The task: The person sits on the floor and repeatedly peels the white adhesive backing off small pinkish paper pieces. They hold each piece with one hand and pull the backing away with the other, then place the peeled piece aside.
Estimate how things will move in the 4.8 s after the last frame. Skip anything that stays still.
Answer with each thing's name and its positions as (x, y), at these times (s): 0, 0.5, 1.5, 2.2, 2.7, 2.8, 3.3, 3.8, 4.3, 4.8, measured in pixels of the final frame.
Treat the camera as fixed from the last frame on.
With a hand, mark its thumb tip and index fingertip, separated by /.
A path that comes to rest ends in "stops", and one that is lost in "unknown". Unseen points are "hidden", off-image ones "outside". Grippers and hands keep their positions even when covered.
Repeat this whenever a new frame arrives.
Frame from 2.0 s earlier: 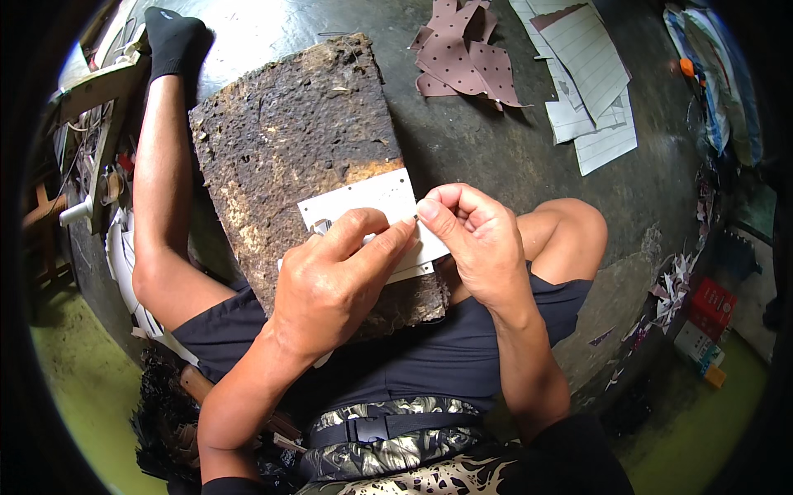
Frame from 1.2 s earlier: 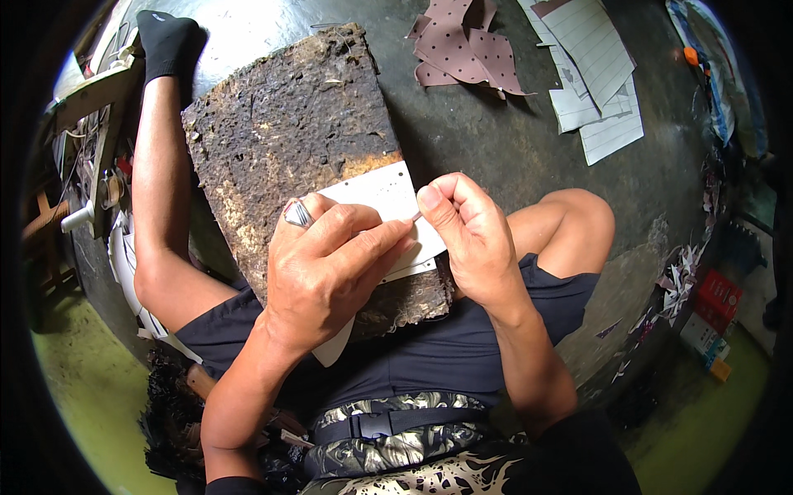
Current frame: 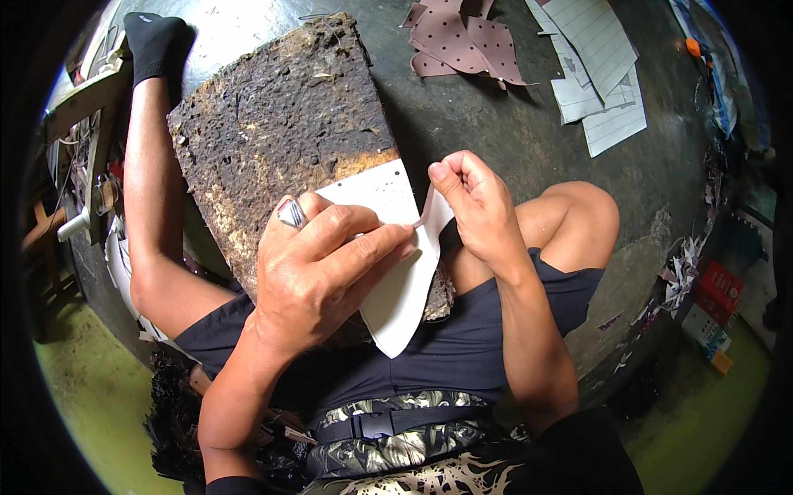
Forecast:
curved white-backed pink dotted piece: (406, 282) (421, 272) (436, 275) (435, 277) (445, 264) (455, 250) (427, 249) (360, 293) (262, 295) (260, 291)
left hand: (394, 252)/(400, 229) (396, 252)/(400, 231) (400, 246)/(400, 233) (402, 251)/(401, 229) (401, 244)/(415, 222) (407, 240)/(414, 215) (384, 293)/(378, 255) (370, 285)/(360, 246) (405, 233)/(406, 207) (401, 238)/(401, 217)
right hand: (431, 167)/(433, 181) (431, 160)/(438, 173) (424, 201)/(436, 189) (415, 212)/(423, 211) (427, 197)/(435, 200) (445, 183)/(451, 190) (553, 220)/(518, 211) (431, 238)/(419, 212) (423, 208)/(416, 194) (416, 190)/(412, 198)

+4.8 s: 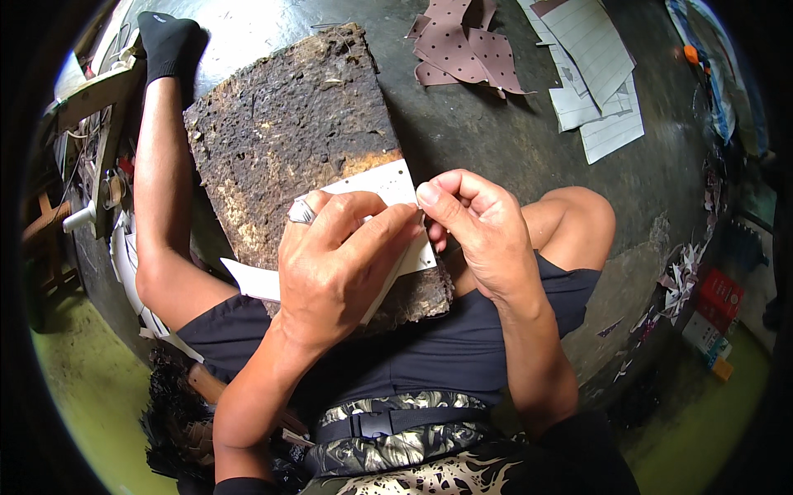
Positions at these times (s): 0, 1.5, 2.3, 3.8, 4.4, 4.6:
curved white-backed pink dotted piece: (266, 282) (261, 257) (261, 226) (421, 255) (438, 241) (431, 257)
right hand: (418, 191)/(414, 199) (425, 188)/(415, 201) (424, 180)/(416, 198) (430, 184)/(436, 191) (442, 172)/(459, 162) (406, 211)/(421, 199)

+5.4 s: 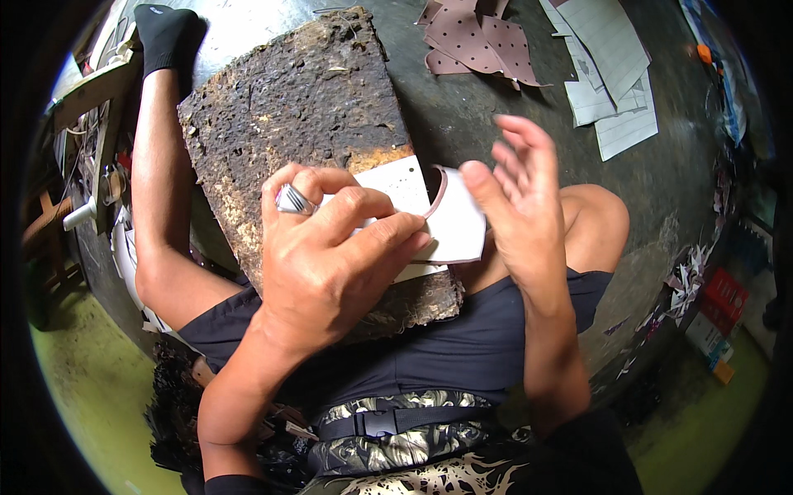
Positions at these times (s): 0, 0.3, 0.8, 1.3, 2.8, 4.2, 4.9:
curved white-backed pink dotted piece: (452, 225) (470, 197) (468, 196) (462, 212) (477, 176) (488, 176) (601, 111)
left hand: (408, 241)/(410, 225) (415, 240)/(413, 225) (414, 247)/(414, 231) (415, 249)/(418, 232) (412, 254)/(410, 236) (418, 249)/(417, 235) (415, 267)/(433, 243)
right hand: (461, 163)/(499, 121) (436, 201)/(500, 137) (434, 197)/(490, 121) (464, 176)/(508, 120) (443, 193)/(500, 133) (464, 178)/(515, 136) (581, 108)/(590, 100)

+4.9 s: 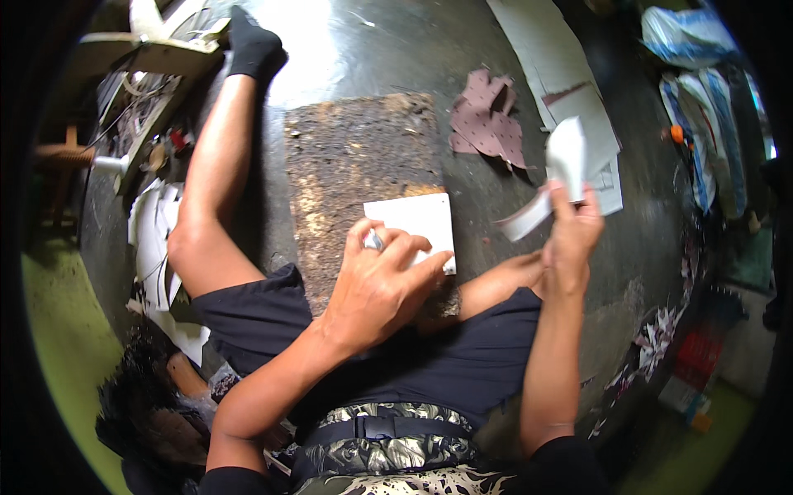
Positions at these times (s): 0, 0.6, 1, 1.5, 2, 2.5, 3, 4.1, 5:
curved white-backed pink dotted piece: (558, 173) (480, 112) (490, 121) stops
curved white-backed pink dotted piece: hidden (145, 245) (159, 227) (258, 252) (422, 265) (412, 264) (449, 280) (455, 272) (454, 267)
left hand: (430, 276)/(449, 253) (166, 284)/(162, 273) (167, 234)/(151, 230) (274, 266)/(266, 238) (375, 271)/(368, 242) (353, 230)/(351, 218) (436, 257)/(439, 239) (431, 262)/(439, 240) (428, 267)/(436, 246)
right hand: (553, 182)/(561, 177) (510, 163)/(511, 127) (540, 216)/(545, 197) (410, 285)/(410, 235) (462, 252)/(459, 246) (455, 251)/(454, 242) (446, 245)/(445, 234) (458, 218)/(456, 226) (450, 223)/(448, 235)

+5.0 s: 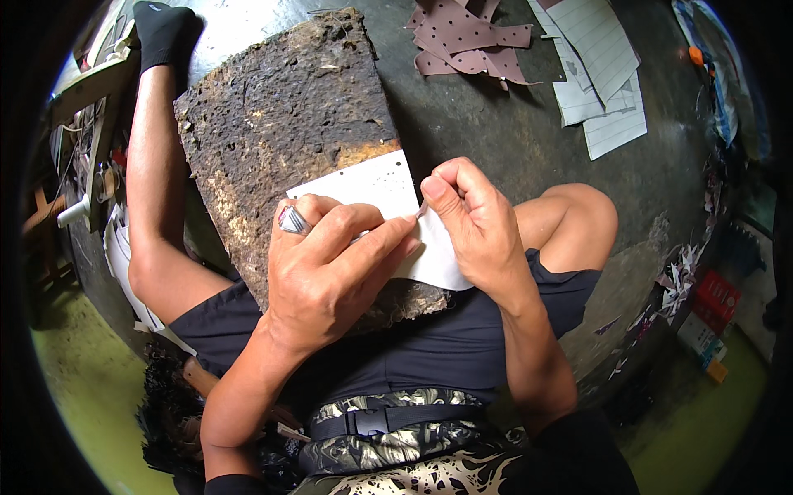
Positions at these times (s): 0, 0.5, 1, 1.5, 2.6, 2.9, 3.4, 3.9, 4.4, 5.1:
curved white-backed pink dotted piece: (431, 254) (436, 243) (440, 228) (441, 214) (452, 200) (456, 191) (290, 269) (264, 270) (265, 266) (258, 262)
left hand: (400, 248)/(403, 224) (399, 251)/(402, 226) (395, 252)/(403, 228) (393, 252)/(403, 226) (400, 242)/(407, 220) (396, 265)/(406, 248) (419, 298)/(421, 264) (402, 230)/(401, 195) (393, 239)/(406, 201) (399, 239)/(405, 204)
right hand: (423, 182)/(426, 194) (430, 173)/(434, 186) (433, 163)/(440, 174) (439, 150)/(453, 157) (463, 139)/(477, 145) (465, 107)/(483, 108) (394, 142)/(384, 95) (420, 200)/(419, 185) (414, 180)/(413, 186) (412, 173)/(411, 193)

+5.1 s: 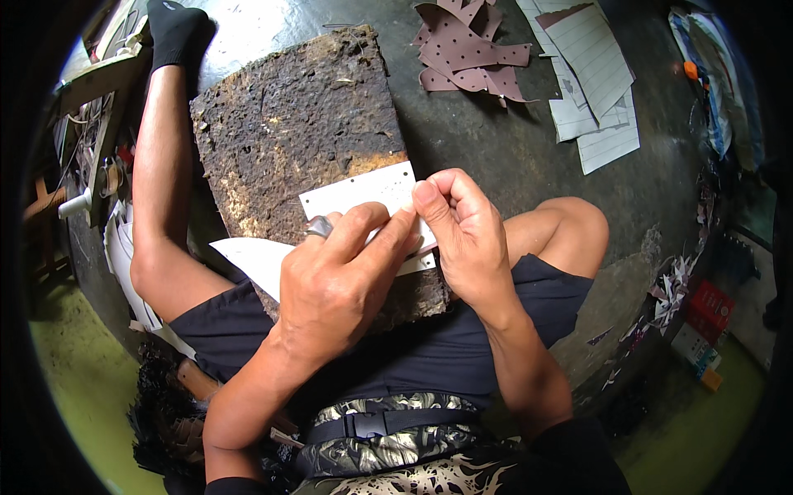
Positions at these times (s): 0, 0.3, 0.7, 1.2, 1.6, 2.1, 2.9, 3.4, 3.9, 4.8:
curved white-backed pink dotted piece: (266, 262) (262, 256) (263, 240) (264, 224) (263, 213) (421, 230) (429, 229) (426, 234) (432, 233) (437, 233)
left hand: (402, 245)/(409, 212) (398, 244)/(404, 216) (396, 243)/(400, 219) (395, 243)/(397, 222) (396, 246)/(398, 225) (388, 248)/(400, 225) (398, 242)/(405, 222) stops
right hand: (416, 184)/(413, 203) (424, 177)/(414, 199) (423, 176)/(415, 198) (426, 169)/(419, 193) (428, 164)/(423, 185) (423, 156)/(425, 173) (487, 166)/(461, 162) (427, 194)/(486, 132) (419, 204)/(482, 136) (415, 207)/(469, 133)

